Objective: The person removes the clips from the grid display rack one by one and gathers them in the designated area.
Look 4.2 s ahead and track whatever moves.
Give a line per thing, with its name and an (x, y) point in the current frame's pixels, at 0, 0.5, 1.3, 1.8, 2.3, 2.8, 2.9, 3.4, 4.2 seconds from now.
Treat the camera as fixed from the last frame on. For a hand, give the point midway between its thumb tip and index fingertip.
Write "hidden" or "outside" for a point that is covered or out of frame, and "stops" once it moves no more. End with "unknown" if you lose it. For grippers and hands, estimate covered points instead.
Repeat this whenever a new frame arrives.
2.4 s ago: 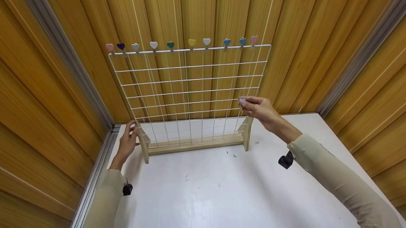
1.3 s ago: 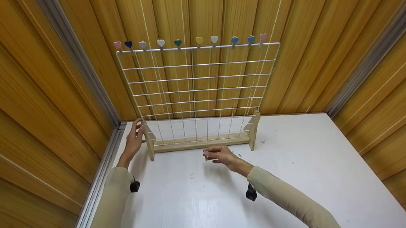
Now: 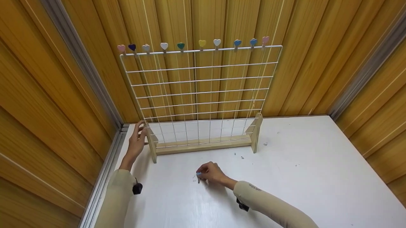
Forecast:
blue heart clip: (199, 175) (202, 169) stops
right hand: (201, 176) (205, 170) (214, 156) (240, 128) (266, 92) (272, 50) (273, 45) (265, 41) (267, 40)

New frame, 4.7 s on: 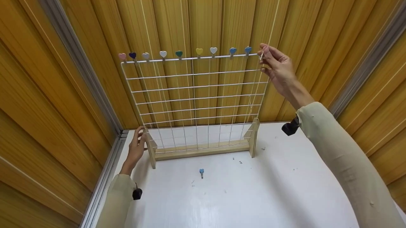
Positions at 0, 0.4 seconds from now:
pink heart clip: (265, 49) (255, 72)
right hand: (266, 49) (255, 71)

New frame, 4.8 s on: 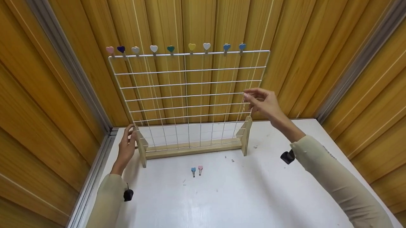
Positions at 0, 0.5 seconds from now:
right hand: (246, 97) (254, 65)

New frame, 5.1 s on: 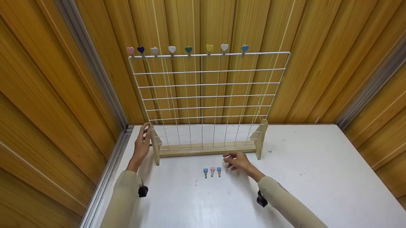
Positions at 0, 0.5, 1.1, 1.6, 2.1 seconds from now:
right hand: (228, 160) (240, 138) (249, 98) (252, 63) (247, 49)

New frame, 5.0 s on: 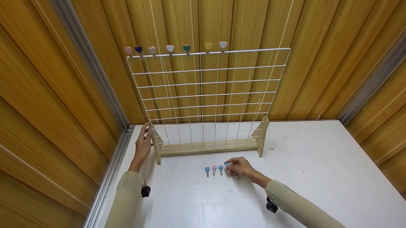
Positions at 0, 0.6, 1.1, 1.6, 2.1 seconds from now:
right hand: (229, 168) (229, 171) (229, 168) (234, 144) (238, 100)

